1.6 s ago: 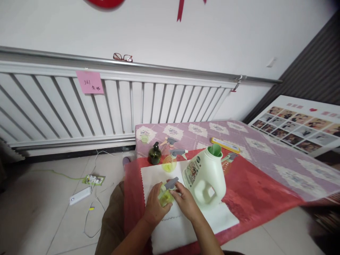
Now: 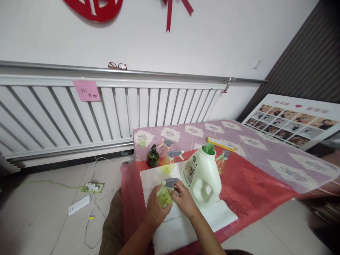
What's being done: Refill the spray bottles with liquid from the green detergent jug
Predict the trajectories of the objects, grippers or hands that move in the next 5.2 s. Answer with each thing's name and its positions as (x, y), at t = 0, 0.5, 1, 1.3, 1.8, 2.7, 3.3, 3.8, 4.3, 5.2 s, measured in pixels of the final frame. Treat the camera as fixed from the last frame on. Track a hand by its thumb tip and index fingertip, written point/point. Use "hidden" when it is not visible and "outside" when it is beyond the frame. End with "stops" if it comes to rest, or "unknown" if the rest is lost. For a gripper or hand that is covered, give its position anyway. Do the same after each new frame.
left hand: (167, 204)/(162, 186) (166, 204)/(161, 186) (165, 205)/(161, 186) (164, 200)/(161, 188) (173, 189)/(166, 183) (172, 191)/(171, 180) (168, 193)/(169, 189) (170, 193)/(170, 183) stops

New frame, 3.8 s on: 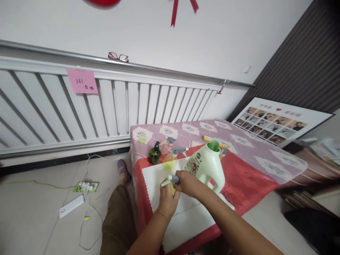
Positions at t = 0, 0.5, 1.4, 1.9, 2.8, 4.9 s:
yellow spray bottle with grey and green trigger head: (172, 187) (175, 188) (174, 187) (173, 186) (175, 188) (180, 193)

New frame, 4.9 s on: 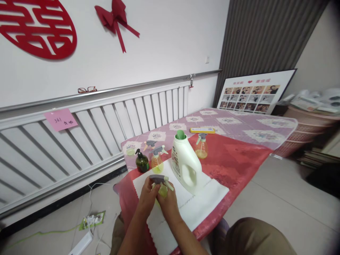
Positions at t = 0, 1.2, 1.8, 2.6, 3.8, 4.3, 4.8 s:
yellow spray bottle with grey and green trigger head: (162, 190) (162, 189) (160, 191) (161, 191) (158, 194) (179, 214) (225, 188)

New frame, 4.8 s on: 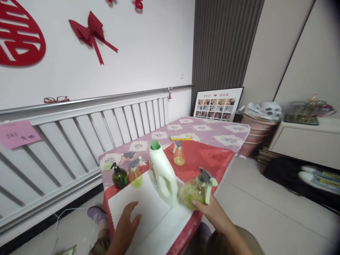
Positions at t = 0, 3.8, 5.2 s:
yellow spray bottle with grey and green trigger head: (194, 193) (192, 163) (191, 162)
left hand: (138, 214)/(137, 203) (137, 215)/(137, 213) (140, 172)/(132, 166)
right hand: (191, 198)/(193, 183) (188, 167)/(194, 157) (186, 181)/(187, 175)

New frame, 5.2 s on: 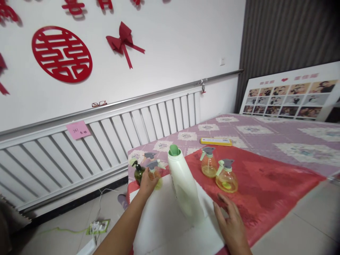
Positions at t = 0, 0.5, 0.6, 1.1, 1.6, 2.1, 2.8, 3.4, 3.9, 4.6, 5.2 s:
yellow ribbed spray bottle: (156, 179) (155, 183) (155, 185) (152, 212) (159, 223) (161, 223) (162, 220) (162, 222) (162, 221) (162, 218) (163, 215)
grey trigger spray head: (153, 166) (151, 170) (150, 172) (142, 195) (149, 199) (148, 200) (150, 197) (148, 203) (147, 202) (144, 203) (128, 192)
left hand: (158, 177)/(151, 168) (157, 180)/(156, 177) (156, 182)/(155, 180) (155, 209)/(151, 197) (160, 214)/(157, 203) (157, 210)/(155, 202) (155, 206)/(154, 201) (159, 206)/(155, 201) (158, 208)/(157, 199) (158, 204)/(152, 201) (136, 194)/(136, 193)
right hand: (215, 203)/(217, 195) (213, 201)/(214, 194) (213, 202)/(214, 194) (175, 227)/(176, 218) (159, 238)/(158, 205) (162, 241)/(158, 203) (161, 237)/(161, 201) (159, 240)/(159, 204) (160, 239)/(160, 202) (160, 230)/(160, 203) (161, 228)/(164, 200)

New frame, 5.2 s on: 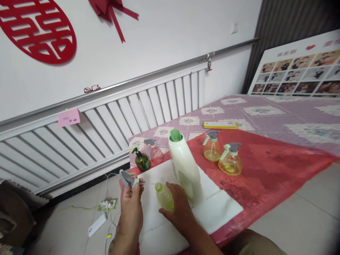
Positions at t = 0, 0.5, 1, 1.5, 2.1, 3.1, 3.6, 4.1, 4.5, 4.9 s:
grey trigger spray head: (129, 179) (107, 184) (135, 180) (137, 184) (139, 185) stops
pale green detergent jug: (185, 169) (185, 169) (185, 169) (185, 169) (183, 169) (213, 193) (196, 192) (194, 183) (194, 179) (194, 179)
left hand: (136, 182)/(137, 180) (116, 179)/(116, 181) (144, 177)/(140, 176) (145, 181)/(142, 180) (147, 183)/(145, 180) stops
right hand: (164, 210)/(165, 184) (166, 207)/(168, 184) (165, 210)/(166, 183) (191, 205)/(196, 191) (183, 170)/(191, 165) (205, 171)/(209, 162) (193, 170)/(203, 170) unknown

